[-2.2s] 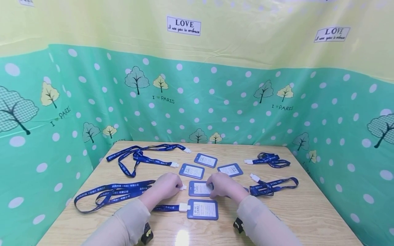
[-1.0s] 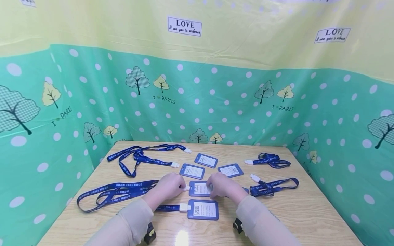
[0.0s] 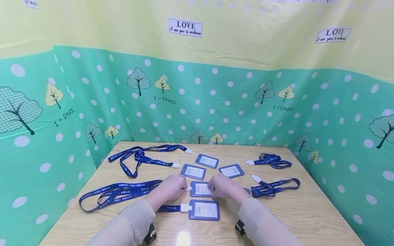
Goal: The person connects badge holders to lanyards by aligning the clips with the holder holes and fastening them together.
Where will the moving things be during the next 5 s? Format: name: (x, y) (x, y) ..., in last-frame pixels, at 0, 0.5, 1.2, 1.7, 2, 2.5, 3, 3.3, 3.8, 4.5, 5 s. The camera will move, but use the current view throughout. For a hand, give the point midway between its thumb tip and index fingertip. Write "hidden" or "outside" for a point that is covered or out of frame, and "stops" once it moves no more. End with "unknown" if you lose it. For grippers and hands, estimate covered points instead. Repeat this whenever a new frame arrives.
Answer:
left hand: (185, 193) (185, 192) (186, 192) (186, 192) (186, 193) (186, 193) (186, 187) (183, 172) (181, 154) (179, 142) (178, 144)
right hand: (206, 195) (206, 194) (206, 195) (206, 194) (206, 195) (205, 194) (207, 193) (208, 178) (213, 151) (215, 136) (210, 141)

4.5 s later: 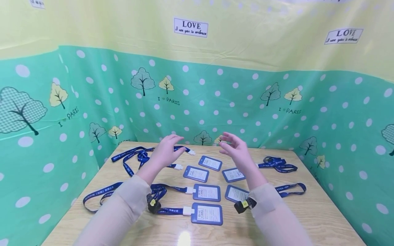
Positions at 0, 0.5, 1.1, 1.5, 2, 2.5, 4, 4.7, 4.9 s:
left hand: (182, 144) (181, 145) (181, 153) (179, 161) (177, 166) (175, 169) (174, 178) stops
right hand: (220, 138) (213, 143) (208, 151) (205, 157) (201, 161) (199, 162) (195, 174) (200, 162) (202, 158)

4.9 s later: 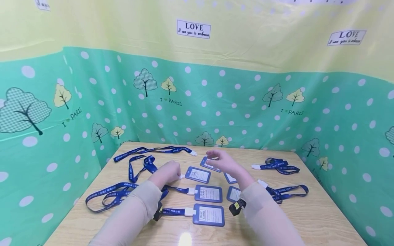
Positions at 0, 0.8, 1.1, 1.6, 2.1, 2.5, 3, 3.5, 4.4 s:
blue badge holder: (198, 174) (198, 174) (198, 174) (198, 174) (197, 174) (197, 175) (200, 175) (202, 175) (205, 178)
right hand: (204, 158) (202, 154) (200, 160) (197, 170) (196, 178) (196, 180) (200, 180) (203, 181) (205, 183)

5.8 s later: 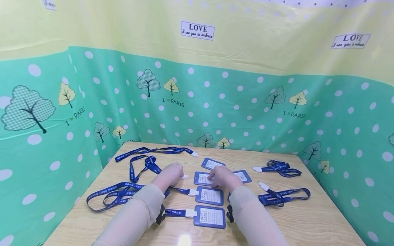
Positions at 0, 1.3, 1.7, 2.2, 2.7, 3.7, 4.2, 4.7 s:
left hand: (179, 177) (181, 178) (183, 178) (185, 179) (186, 179) stops

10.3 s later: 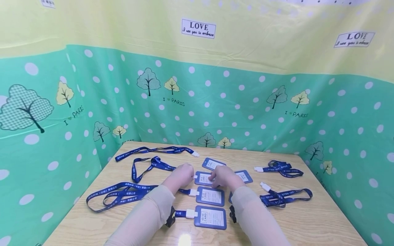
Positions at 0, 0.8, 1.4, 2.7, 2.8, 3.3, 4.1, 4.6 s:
left hand: (190, 180) (191, 183) (191, 182) (189, 144) (187, 145) (182, 154) (192, 162) (190, 163)
right hand: (208, 185) (209, 187) (208, 186) (223, 141) (224, 140) (222, 148) (219, 158) (219, 159)

